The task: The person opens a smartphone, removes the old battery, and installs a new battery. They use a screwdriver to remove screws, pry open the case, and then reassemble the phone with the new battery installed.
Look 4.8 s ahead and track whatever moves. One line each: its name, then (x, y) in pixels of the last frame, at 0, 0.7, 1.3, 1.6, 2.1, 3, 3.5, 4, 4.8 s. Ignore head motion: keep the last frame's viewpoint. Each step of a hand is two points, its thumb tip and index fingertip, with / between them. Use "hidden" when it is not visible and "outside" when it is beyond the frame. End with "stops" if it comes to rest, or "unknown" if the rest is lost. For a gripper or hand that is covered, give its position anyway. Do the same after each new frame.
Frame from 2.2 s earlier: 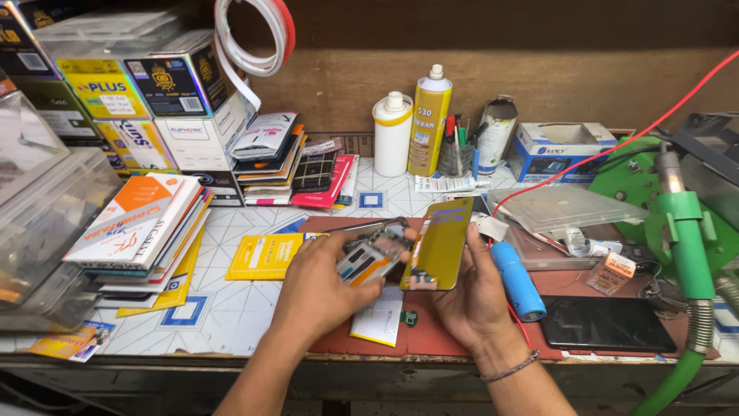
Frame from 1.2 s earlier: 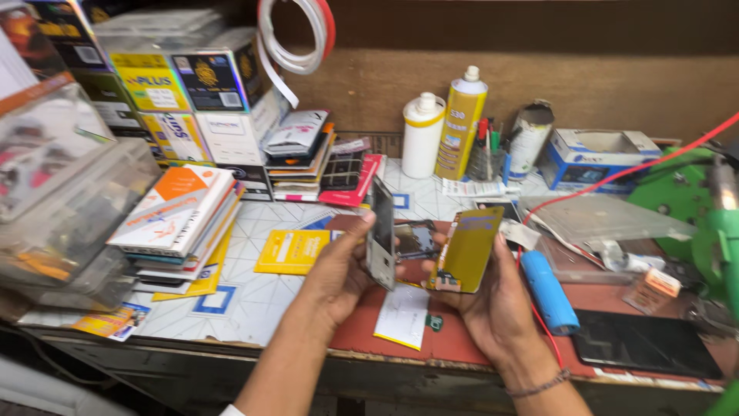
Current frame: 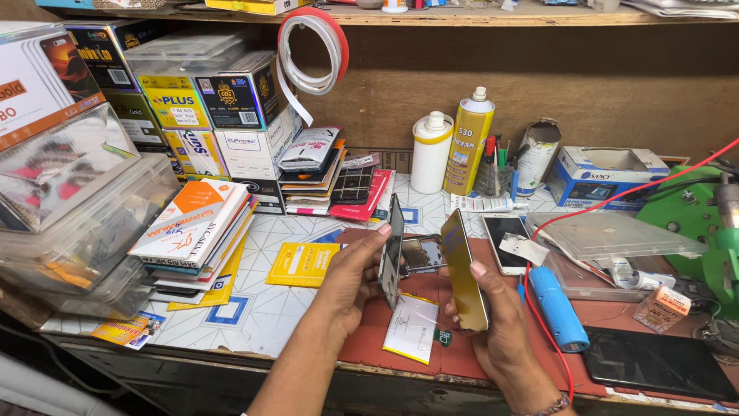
open smartphone chassis: (391, 252) (396, 254) (409, 256) (432, 268) (442, 283) (443, 283) (444, 279) (455, 275) (458, 306)
gold-backed replacement phone screen: (464, 269) (478, 271) (471, 267) (466, 269) (457, 274) (448, 283) (452, 279) hidden hidden
left hand: (383, 231)/(393, 246) (388, 232)/(400, 246) (402, 236)/(412, 247) (436, 263)/(427, 250) (449, 283)/(421, 253) (447, 279)/(427, 254) (456, 280)/(431, 242) (453, 272)/(430, 241) (456, 285)/(455, 262)
right hand: (482, 266)/(447, 273) (497, 267)/(459, 274) (490, 266)/(466, 256) (478, 270)/(464, 251) (466, 278)/(465, 252) (451, 292)/(458, 252) (458, 289)/(453, 263) (471, 285)/(451, 272) (463, 272)/(449, 267)

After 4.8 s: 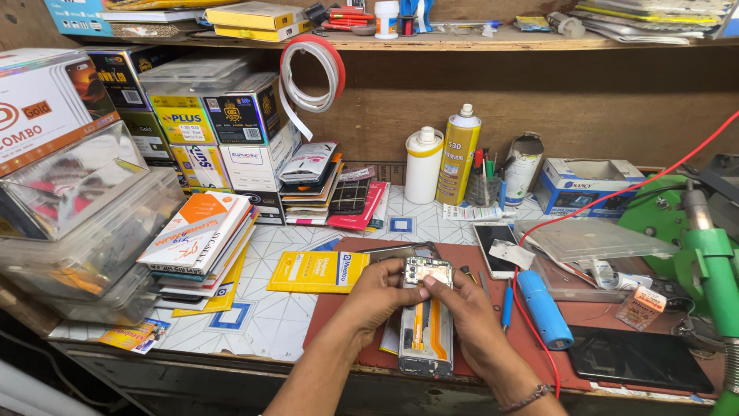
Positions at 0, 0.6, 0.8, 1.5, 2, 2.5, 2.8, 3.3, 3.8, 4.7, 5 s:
open smartphone chassis: (427, 315) (425, 316) (423, 316) (422, 318) (418, 321) (415, 320) (414, 321) (414, 321) (412, 326) (419, 336) (421, 338)
left hand: (425, 294)/(427, 271) (425, 297)/(425, 273) (424, 297)/(426, 275) (413, 297)/(421, 279) (410, 297)/(420, 278) (405, 297)/(415, 279) (406, 298)/(415, 282) (406, 298)/(415, 281) (403, 300)/(413, 289) (416, 303)/(421, 294) (418, 304)/(424, 295)
right hand: (432, 280)/(421, 275) (427, 283)/(420, 278) (425, 284)/(419, 278) (421, 287)/(416, 283) (418, 287)/(413, 283) (420, 289)/(413, 287) (418, 291)/(410, 288) (417, 290)/(409, 287) (415, 292)/(409, 291) (436, 301)/(422, 304) (439, 303)/(423, 304)

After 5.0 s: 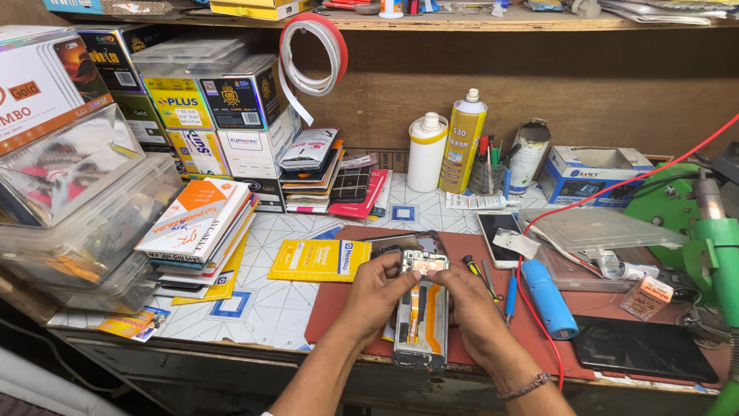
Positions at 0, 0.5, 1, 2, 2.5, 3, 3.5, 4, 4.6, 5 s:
open smartphone chassis: (421, 310) (428, 314) (382, 291) (388, 297) (400, 303) (410, 302) (404, 300) stops
white phone battery with yellow edge: (388, 328) (388, 328) (421, 331) (477, 278) (487, 264) (417, 300) (409, 299) (400, 300) (402, 302) (404, 309)
left hand: (419, 274)/(425, 265) (416, 278)/(424, 266) (368, 253)/(398, 243) (379, 279)/(409, 248) (387, 262)/(417, 247) (377, 251)/(409, 239) (379, 253)/(402, 236) (380, 248)/(406, 236) (382, 271)/(396, 229) (388, 275)/(402, 234)
right hand: (441, 273)/(424, 276) (447, 286)/(434, 278) (404, 351)/(424, 308) (486, 251)/(482, 250) (496, 237)/(461, 244) (428, 290)/(431, 279) (415, 292)/(421, 279) (404, 296)/(421, 283) (404, 289)/(428, 279) (414, 262)/(412, 255)

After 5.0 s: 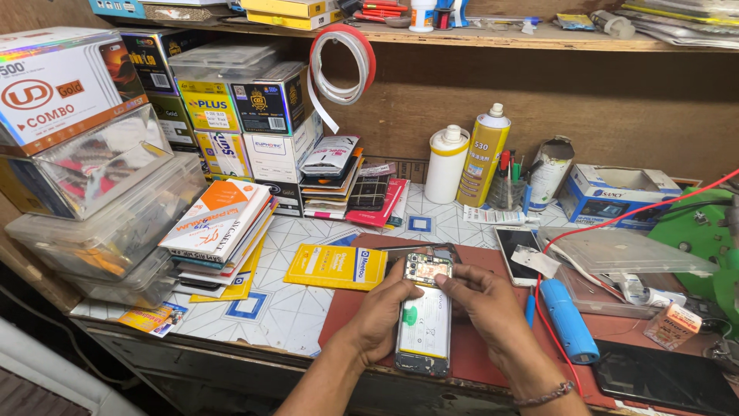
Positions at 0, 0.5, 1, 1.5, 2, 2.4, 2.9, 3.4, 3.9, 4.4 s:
open smartphone chassis: (425, 314) (424, 314) (421, 310) (421, 308) (437, 299) (439, 296) (445, 309) (443, 310) (449, 313) (457, 312)
white phone battery with yellow edge: (425, 322) (423, 323) (421, 318) (421, 316) (443, 305) hidden hidden hidden hidden hidden
left hand: (416, 292)/(429, 253) (417, 293)/(430, 253) (414, 289)/(426, 253) (416, 285)/(427, 246) (414, 264)/(415, 235) (414, 270)/(417, 260) (406, 273)/(409, 277) (404, 272)/(406, 278) (406, 274)/(409, 278) (414, 273)/(418, 277)
right hand: (440, 280)/(437, 273) (439, 283)/(438, 275) (439, 275)/(434, 272) (435, 278)/(439, 264) (436, 327)/(446, 285) (442, 312)/(445, 297) (458, 300)/(446, 298) (453, 300)/(446, 301) (458, 302)/(447, 301) (466, 300)/(456, 301)

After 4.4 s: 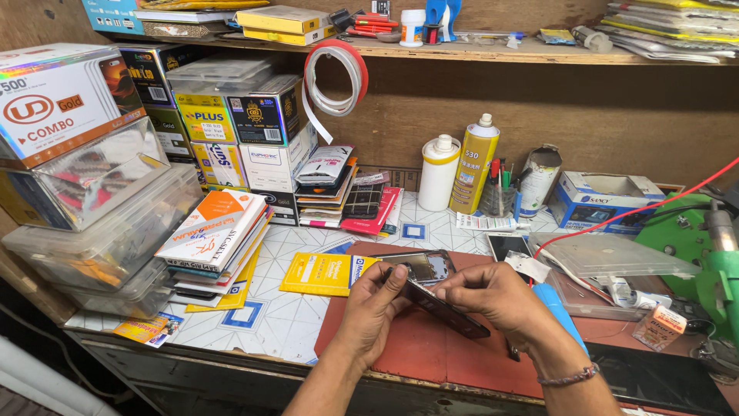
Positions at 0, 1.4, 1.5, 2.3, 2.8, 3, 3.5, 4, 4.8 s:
open smartphone chassis: (439, 305) (436, 297) (433, 292) (436, 270) (436, 268) (434, 265) (435, 265) (433, 257) (418, 270)
gold-backed replacement phone screen: (438, 309) (435, 296) (433, 291) (436, 268) (436, 266) (434, 263) (436, 263) (433, 255) (418, 268)
left hand: (400, 270)/(403, 274) (386, 259)/(399, 261) (384, 258)/(398, 257) (416, 261)/(424, 260) (410, 258)/(424, 266) (408, 255)/(424, 263) (409, 262)/(421, 267) (409, 254)/(420, 258) (394, 265)/(401, 274)
right hand: (447, 295)/(439, 296) (440, 305)/(432, 295) (444, 300)/(434, 290) (444, 274)/(433, 268) (444, 279)/(434, 265) (444, 274)/(434, 263) (451, 267)/(436, 261) (445, 259)/(434, 253) (429, 272)/(418, 268)

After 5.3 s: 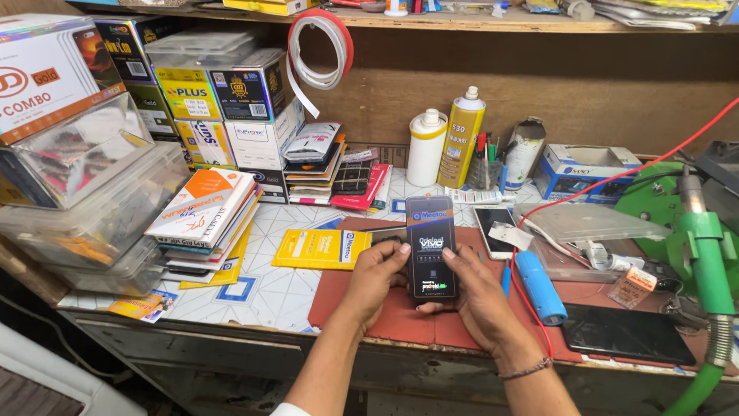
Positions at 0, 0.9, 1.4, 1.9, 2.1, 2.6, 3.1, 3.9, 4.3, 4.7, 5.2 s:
open smartphone chassis: (433, 251) (428, 255) (427, 255) (425, 255) (425, 255) (425, 255) (420, 252) (409, 254) (401, 258) (409, 263) (410, 264)
gold-backed replacement phone screen: (433, 248) (428, 252) (427, 252) (425, 253) (425, 253) (425, 252) (420, 249) (411, 254) hidden hidden hidden
left hand: (406, 249)/(415, 259) (402, 245)/(417, 258) (398, 244)/(417, 256) (396, 245)/(415, 257) (396, 244)/(414, 257) (396, 247)/(413, 257) (404, 249)/(407, 252) (411, 256)/(400, 252) (391, 243)/(413, 248) (398, 250)/(420, 253) (400, 251)/(423, 253)
right hand: (451, 254)/(434, 251) (446, 259)/(429, 255) (449, 257)/(430, 257) (424, 277)/(424, 255) (445, 257)/(427, 258) (420, 283)/(424, 250) (452, 253)/(425, 254) (429, 285)/(420, 262) (446, 265)/(440, 262) (449, 262)/(440, 254) (450, 263)/(442, 253)

